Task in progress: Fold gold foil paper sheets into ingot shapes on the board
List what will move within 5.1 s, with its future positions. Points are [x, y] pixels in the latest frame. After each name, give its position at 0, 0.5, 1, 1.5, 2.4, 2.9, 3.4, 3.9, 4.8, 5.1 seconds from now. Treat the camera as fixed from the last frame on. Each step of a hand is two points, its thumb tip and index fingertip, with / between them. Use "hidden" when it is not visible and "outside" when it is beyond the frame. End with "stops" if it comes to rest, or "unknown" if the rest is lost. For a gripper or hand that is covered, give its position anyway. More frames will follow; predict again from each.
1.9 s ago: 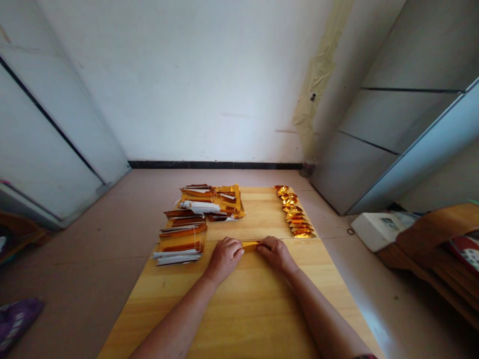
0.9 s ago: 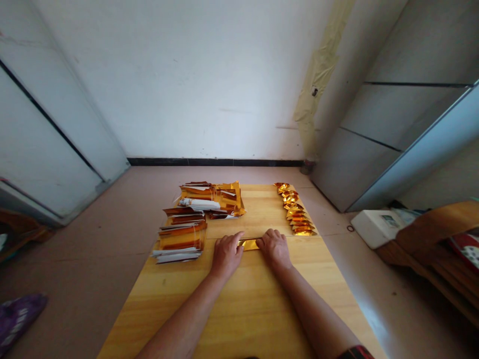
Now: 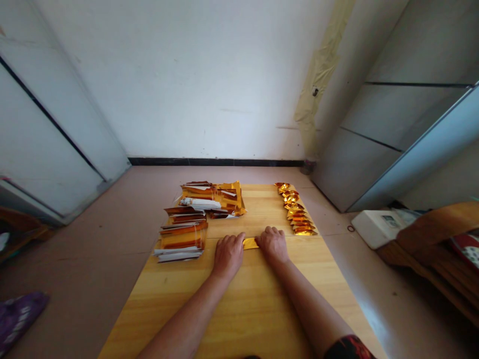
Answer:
left hand: [240, 244]/[244, 235] [241, 244]/[244, 236] [242, 242]/[242, 244] [242, 253]/[249, 247] [239, 259]/[246, 249] [238, 258]/[246, 249] [238, 258]/[246, 249] [241, 255]/[246, 250] [230, 246]/[238, 241] [230, 245]/[238, 231]
right hand: [259, 236]/[262, 240] [259, 235]/[262, 241] [260, 235]/[259, 237] [264, 236]/[263, 237] [256, 245]/[254, 245] [255, 245]/[256, 245] [264, 245]/[263, 247] [255, 242]/[250, 239] [259, 245]/[253, 244] [258, 242]/[252, 234]

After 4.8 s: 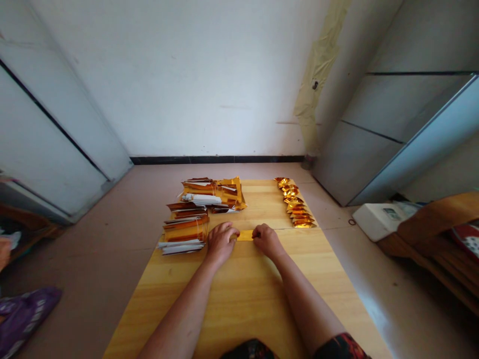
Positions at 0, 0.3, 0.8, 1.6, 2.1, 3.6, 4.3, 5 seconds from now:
left hand: [232, 239]/[239, 234] [231, 238]/[238, 225] [236, 240]/[238, 232] [237, 235]/[241, 235] [238, 236]/[242, 238] [240, 235]/[245, 230] [237, 240]/[243, 238] [241, 235]/[240, 238]
right hand: [259, 238]/[254, 237] [259, 236]/[253, 228] [256, 238]/[251, 229] [257, 237]/[254, 238] [256, 238]/[252, 239] [260, 235]/[263, 236] stops

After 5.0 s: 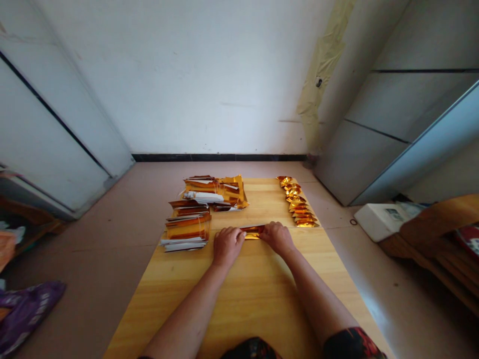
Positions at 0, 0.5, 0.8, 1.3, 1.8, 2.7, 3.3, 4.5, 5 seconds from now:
left hand: [243, 233]/[242, 236] [243, 237]/[241, 239] [242, 237]/[241, 238] [243, 236]/[244, 237] [251, 240]/[254, 239] [246, 257]/[252, 242] [246, 256]/[253, 241] [246, 255]/[252, 241] [242, 257]/[243, 241]
right hand: [261, 233]/[266, 233] [261, 234]/[266, 234] [262, 234]/[266, 234] [266, 234]/[268, 234] [265, 232]/[268, 234] [266, 234]/[266, 238] [258, 239]/[261, 235] [260, 238]/[255, 238] [250, 237]/[253, 235]

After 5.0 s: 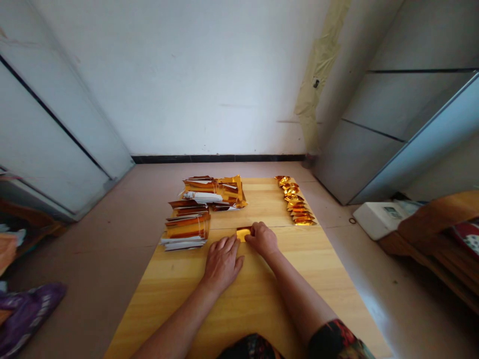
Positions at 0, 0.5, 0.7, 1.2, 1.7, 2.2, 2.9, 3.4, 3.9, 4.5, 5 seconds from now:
left hand: [241, 255]/[242, 240] [240, 255]/[243, 240] [241, 256]/[244, 241] [240, 255]/[244, 240] [239, 249]/[243, 239] [241, 241]/[242, 238] [240, 244]/[241, 242] [238, 244]/[238, 243] [236, 242]/[232, 228] [228, 249]/[243, 243] [230, 251]/[243, 241]
right hand: [249, 236]/[252, 234] [263, 235]/[260, 234] [268, 233]/[264, 233] [245, 239]/[252, 235] [257, 239]/[255, 236] [258, 239]/[254, 240] [261, 234]/[258, 228] [259, 236]/[259, 238] [261, 238]/[260, 238] [263, 244]/[253, 244] [261, 247]/[255, 247]

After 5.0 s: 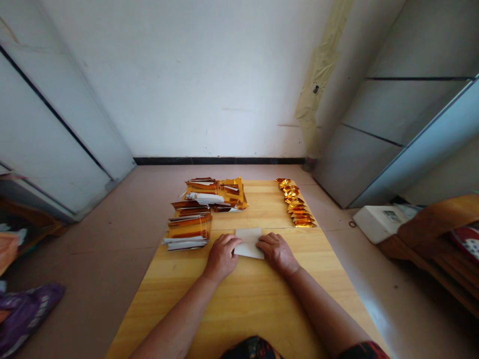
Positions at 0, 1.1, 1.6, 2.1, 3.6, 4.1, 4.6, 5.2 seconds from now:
left hand: [231, 252]/[244, 242] [239, 251]/[245, 245] [238, 251]/[244, 244] [241, 246]/[243, 246] [241, 245]/[241, 247] [243, 246]/[245, 248] [244, 248]/[245, 248] [242, 251]/[253, 252]
right hand: [262, 249]/[256, 248] [263, 245]/[255, 241] [247, 257]/[243, 244] [261, 245]/[258, 240] [251, 250]/[247, 242] [250, 251]/[247, 243] [259, 257]/[255, 251] [264, 261]/[259, 252]

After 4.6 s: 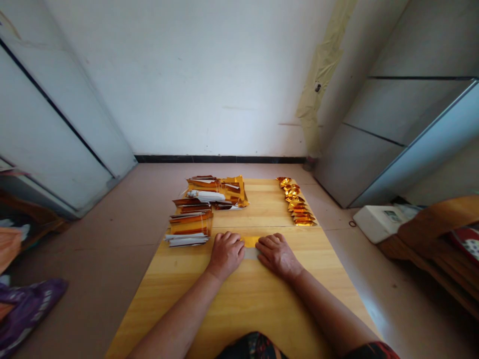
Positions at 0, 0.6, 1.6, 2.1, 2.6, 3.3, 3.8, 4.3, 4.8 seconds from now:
left hand: [244, 246]/[245, 246] [243, 248]/[253, 250] [240, 253]/[248, 251] [246, 254]/[250, 253] [227, 244]/[241, 243] [246, 256]/[245, 249] [247, 251]/[253, 251] [247, 257]/[250, 247] [246, 251]/[249, 248]
right hand: [259, 255]/[255, 249] [263, 259]/[259, 250] [258, 250]/[255, 239] [266, 259]/[260, 244] [262, 261]/[255, 247] [261, 255]/[256, 244] [264, 256]/[259, 243] [257, 256]/[254, 247] [254, 252]/[254, 247]

